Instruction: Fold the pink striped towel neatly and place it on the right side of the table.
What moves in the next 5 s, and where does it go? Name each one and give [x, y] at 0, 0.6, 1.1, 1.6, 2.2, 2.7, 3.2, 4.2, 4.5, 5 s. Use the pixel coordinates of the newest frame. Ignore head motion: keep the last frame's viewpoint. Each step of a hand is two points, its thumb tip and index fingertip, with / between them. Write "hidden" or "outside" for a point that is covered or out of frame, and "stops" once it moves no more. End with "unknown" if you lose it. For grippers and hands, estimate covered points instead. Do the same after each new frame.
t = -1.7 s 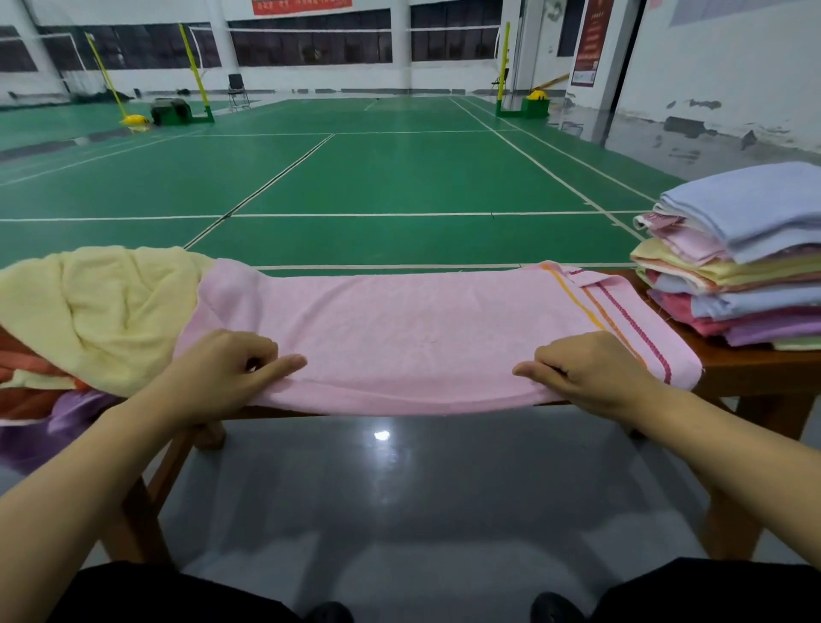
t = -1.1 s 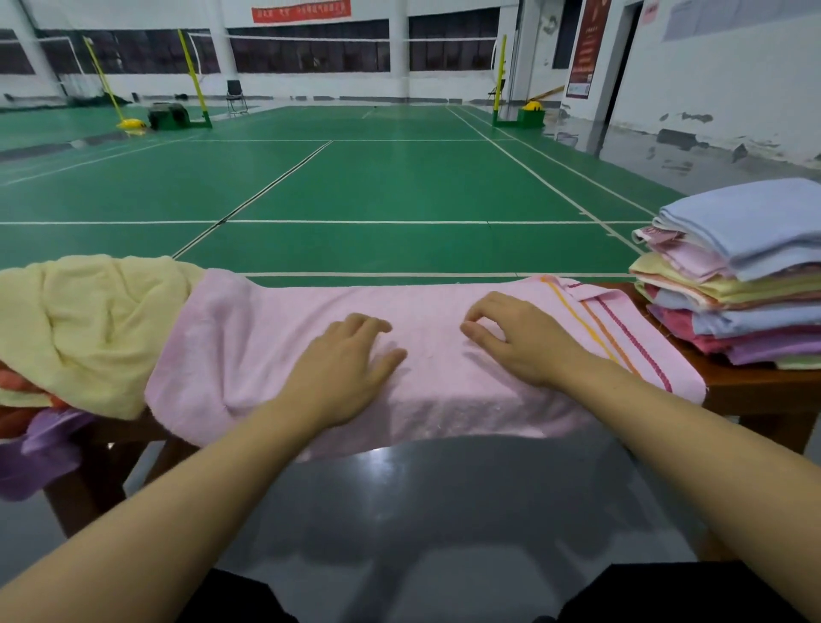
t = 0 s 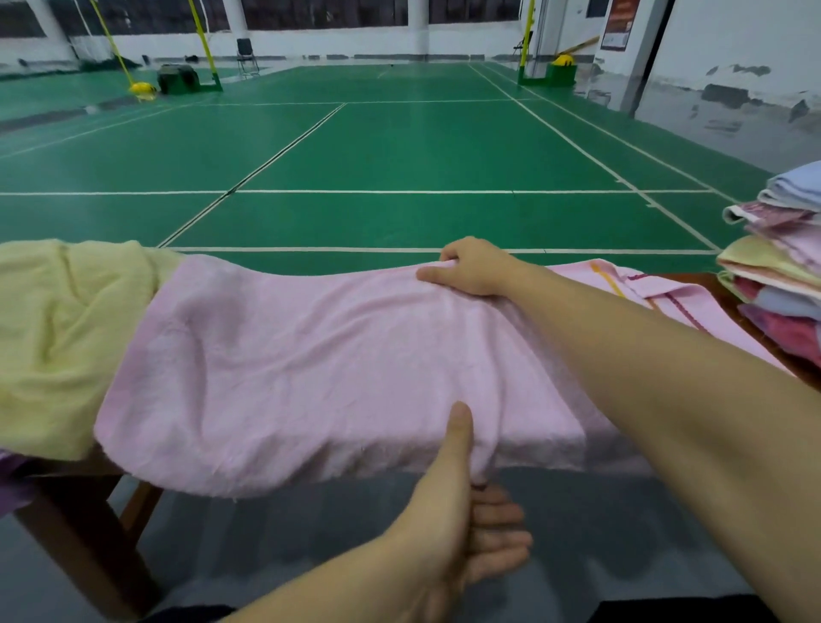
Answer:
pink striped towel: [430, 366] [421, 360] [487, 292] [495, 235] [512, 123] [506, 60] [501, 168] [467, 334] stops
left hand: [469, 406]/[522, 499] [465, 412]/[478, 432] [372, 247]/[375, 267] [327, 65]/[328, 83] outside outside [289, 31]/[289, 46] [322, 247]/[319, 253] [335, 261]/[329, 272] [456, 301]/[431, 295]
right hand: [417, 272]/[446, 281] [426, 233]/[455, 244] [551, 142]/[566, 165] [674, 51]/[665, 44] outside outside [675, 91]/[706, 50] [587, 290]/[593, 265] [568, 289]/[580, 275] [480, 298]/[471, 291]

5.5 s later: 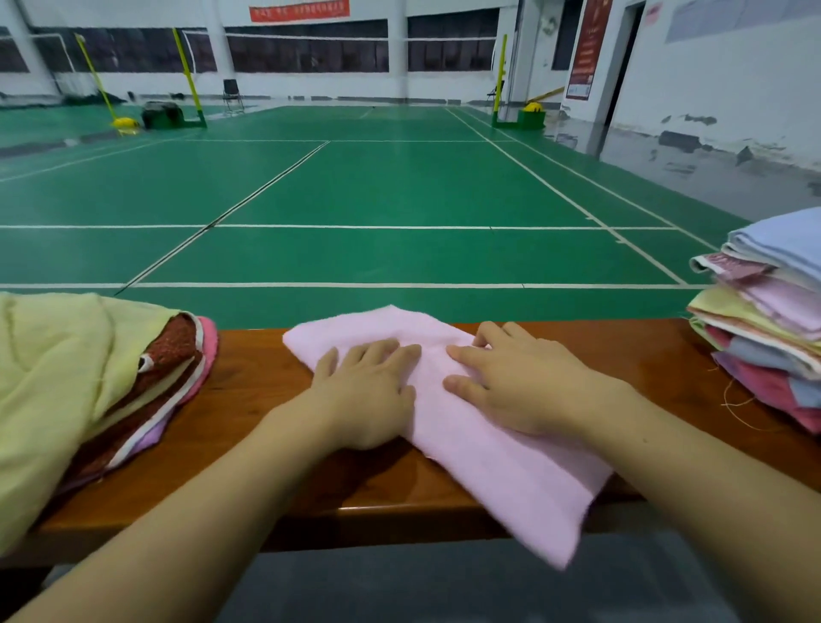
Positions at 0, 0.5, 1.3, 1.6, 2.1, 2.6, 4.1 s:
pink striped towel: [443, 417] [435, 431] [424, 409] [425, 372] [432, 283] [431, 360] [420, 383]
left hand: [411, 377]/[416, 340] [364, 344]/[326, 370] [371, 316]/[353, 296] [368, 306]/[363, 284] [364, 226]/[354, 170] [396, 298]/[361, 215] [380, 341]/[324, 353]
right hand: [448, 374]/[450, 353] [456, 356]/[496, 360] [464, 323]/[488, 313] [475, 298]/[480, 282] [485, 241]/[523, 178] [456, 315]/[483, 281] [460, 336]/[507, 367]

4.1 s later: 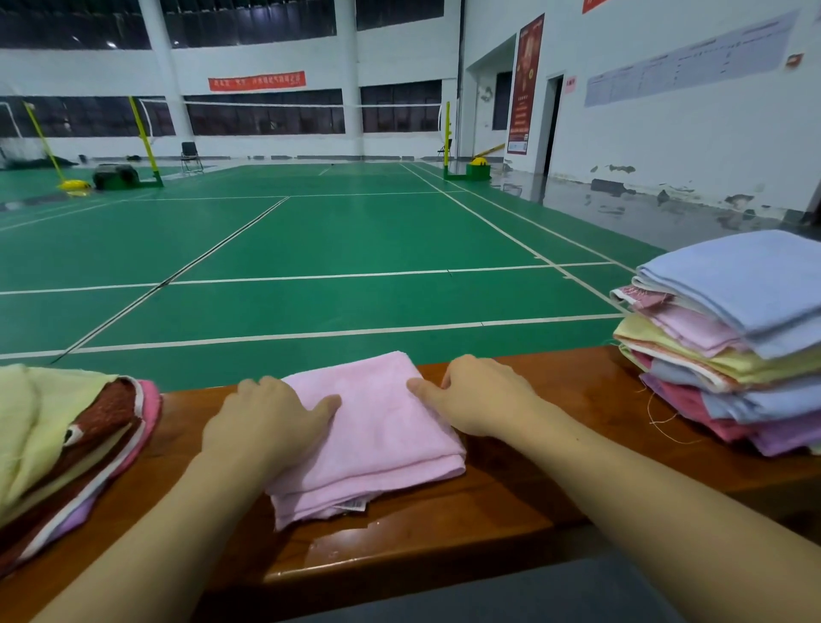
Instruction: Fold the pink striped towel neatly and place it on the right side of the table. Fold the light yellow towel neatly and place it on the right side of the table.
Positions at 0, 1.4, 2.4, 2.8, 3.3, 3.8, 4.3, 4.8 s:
pink striped towel: [368, 430] outside outside [773, 285] stops
light yellow towel: [36, 421] [36, 421] [36, 421] [36, 421] [36, 421] [46, 482] [54, 483] [195, 391]
left hand: [330, 391]/[275, 408] [750, 229]/[726, 216] [736, 238]/[688, 233] [546, 230]/[514, 208] [79, 304]/[57, 287] outside outside [108, 361]/[103, 383]
right hand: [408, 379]/[455, 406] outside [773, 216]/[757, 216] [556, 217]/[548, 199] [184, 325]/[199, 301] [12, 410]/[89, 423] [7, 381]/[50, 409] [186, 224]/[173, 263]

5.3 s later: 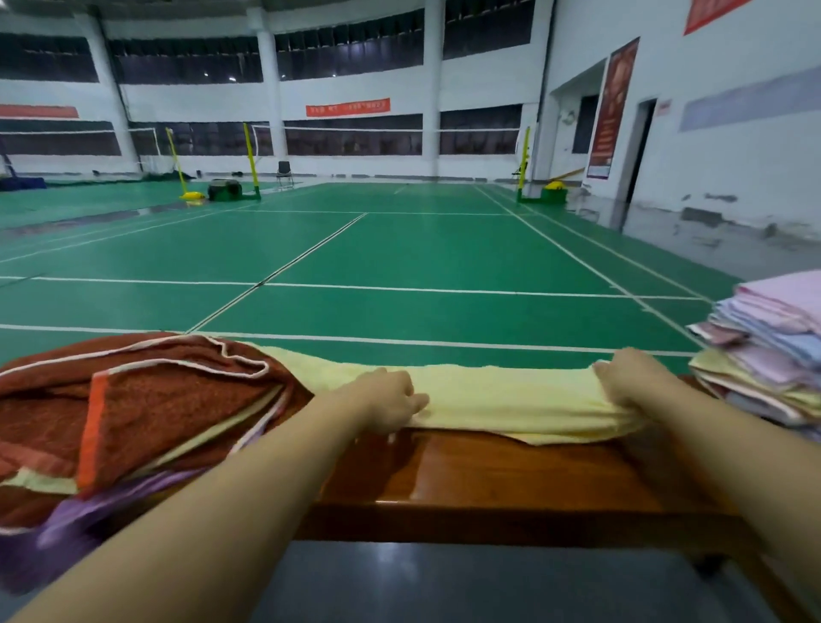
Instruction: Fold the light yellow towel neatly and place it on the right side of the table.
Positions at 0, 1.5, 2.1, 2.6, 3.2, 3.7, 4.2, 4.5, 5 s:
light yellow towel: [462, 398] [488, 447] [479, 451] [491, 443] [502, 444] [502, 448] [515, 457] [489, 455] [464, 450]
left hand: [429, 395]/[412, 394] [423, 372]/[418, 367] [407, 358]/[386, 352] [451, 378]/[427, 362] [516, 418]/[496, 396] [512, 413]/[494, 392] [515, 417]/[494, 391] [476, 394]/[455, 369] [375, 382]/[359, 371]
right hand: [611, 369]/[613, 376] [551, 380]/[558, 375] [563, 355]/[577, 357] [602, 393]/[615, 409] [661, 401]/[675, 425] [660, 471]/[659, 468] [675, 398]/[667, 439] [550, 419]/[534, 396] [521, 404]/[518, 377]

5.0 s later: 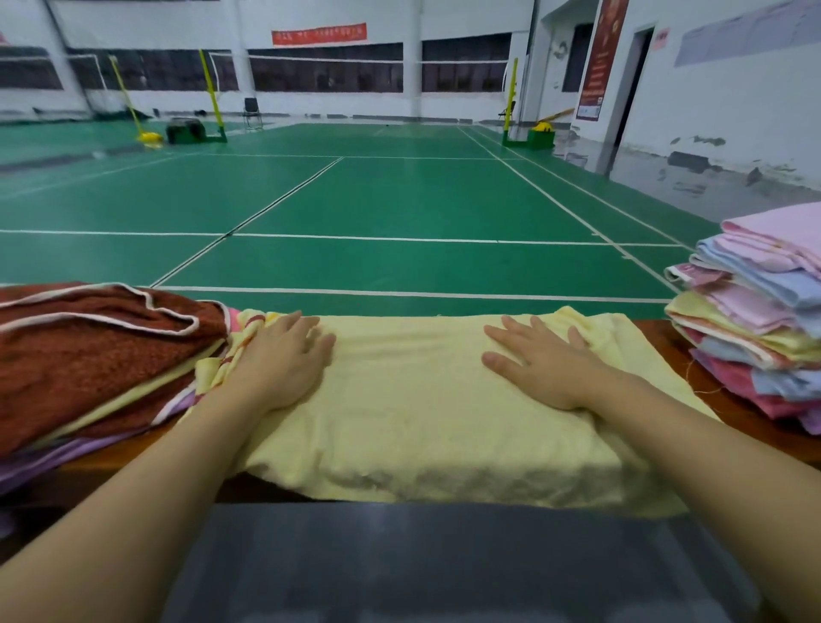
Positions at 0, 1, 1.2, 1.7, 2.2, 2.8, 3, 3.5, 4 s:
light yellow towel: [423, 405] [403, 404] [402, 406] [406, 400] [416, 397] [475, 347] [452, 316] [432, 235] [427, 209]
left hand: [328, 335]/[314, 323] [454, 444]/[488, 514] [463, 450]/[488, 507] [454, 434]/[466, 471] [422, 382]/[418, 412] [327, 267]/[339, 286] [301, 189]/[304, 210] [287, 50]/[290, 51] [296, 26]/[294, 37]
right hand: [486, 355]/[485, 327] [421, 311]/[428, 319] [421, 325]/[434, 316] [436, 327]/[447, 310] [428, 307]/[436, 292] [527, 215]/[527, 214] [576, 195]/[577, 194] [624, 83]/[621, 97] [559, 101]/[575, 73]

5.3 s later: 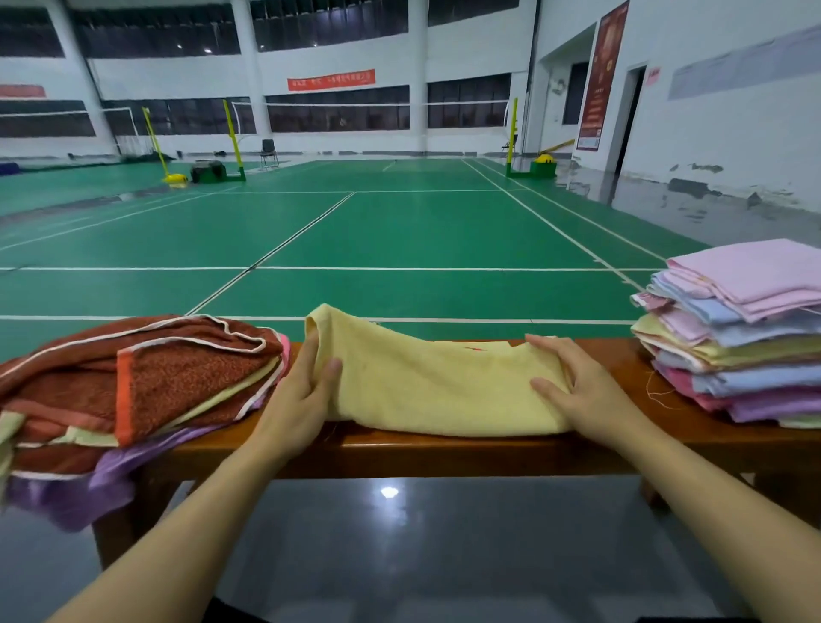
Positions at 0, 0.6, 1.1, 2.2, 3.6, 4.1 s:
light yellow towel: [436, 385] [427, 389] [428, 394] [429, 416] [450, 321] [439, 383]
left hand: [340, 357]/[314, 319] [326, 378]/[305, 336] [410, 386]/[386, 377] [392, 374]/[378, 391] [398, 274]/[385, 249] [401, 318]/[386, 300]
right hand: [532, 381]/[524, 340] [514, 366]/[512, 324] [464, 372]/[460, 362] [443, 378]/[465, 386] [480, 305]/[506, 259] [455, 342]/[483, 301]

